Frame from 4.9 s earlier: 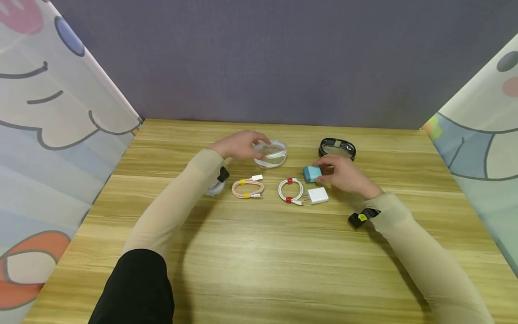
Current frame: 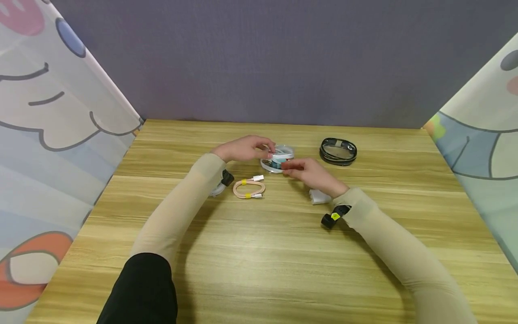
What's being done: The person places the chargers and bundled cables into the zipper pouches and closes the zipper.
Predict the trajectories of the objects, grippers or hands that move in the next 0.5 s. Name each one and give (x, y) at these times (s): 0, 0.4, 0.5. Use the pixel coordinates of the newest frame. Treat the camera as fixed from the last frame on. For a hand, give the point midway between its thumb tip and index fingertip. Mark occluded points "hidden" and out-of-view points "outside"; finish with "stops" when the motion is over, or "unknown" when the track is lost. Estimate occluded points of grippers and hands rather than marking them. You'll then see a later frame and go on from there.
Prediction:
right hand: (284, 168) (300, 157) (299, 157)

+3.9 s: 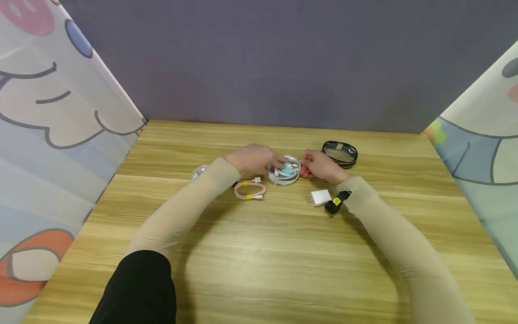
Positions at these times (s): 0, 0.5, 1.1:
right hand: (303, 164) (308, 173) (302, 162)

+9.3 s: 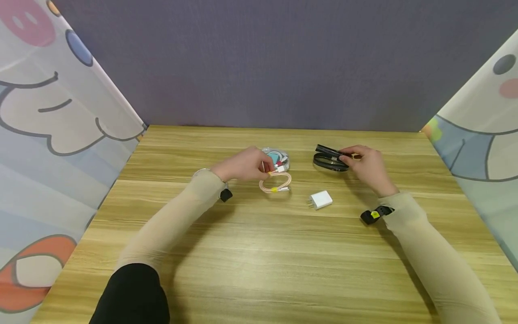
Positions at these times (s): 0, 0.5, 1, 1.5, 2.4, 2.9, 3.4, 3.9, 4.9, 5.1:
clear zipper pouch with black trim: (331, 157) (325, 161) (320, 164) (318, 164) (320, 165) (320, 167) stops
coiled pink cable with yellow ties: (275, 182) (305, 169) (311, 170) (314, 170) (317, 169) (317, 172) (318, 174) stops
white charger: (321, 199) (321, 199) (321, 199) (321, 199) (321, 199) (321, 199) (321, 199) (321, 199) (317, 172) (316, 172)
left hand: (269, 177) (301, 164) (306, 167) (312, 164) (315, 167) (310, 170) (312, 177) (320, 196) (316, 175) (315, 173)
right hand: (344, 154) (337, 159) stops

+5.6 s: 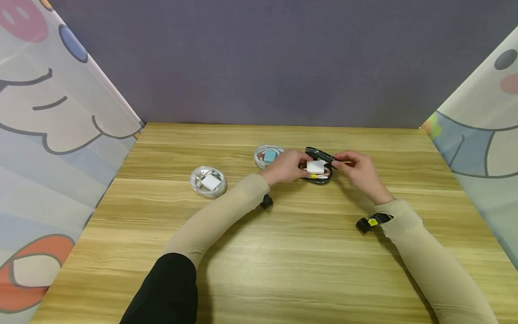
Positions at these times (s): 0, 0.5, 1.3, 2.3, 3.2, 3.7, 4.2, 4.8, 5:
clear zipper pouch with black trim: (318, 166) (314, 168) (314, 170) (314, 172) (316, 175) stops
left hand: (314, 168) (301, 161) (303, 173) (313, 174) (320, 184) (315, 187) stops
right hand: (336, 160) (331, 166) (328, 177) (329, 168) (331, 168) (335, 176) (337, 190) (338, 178) (335, 175)

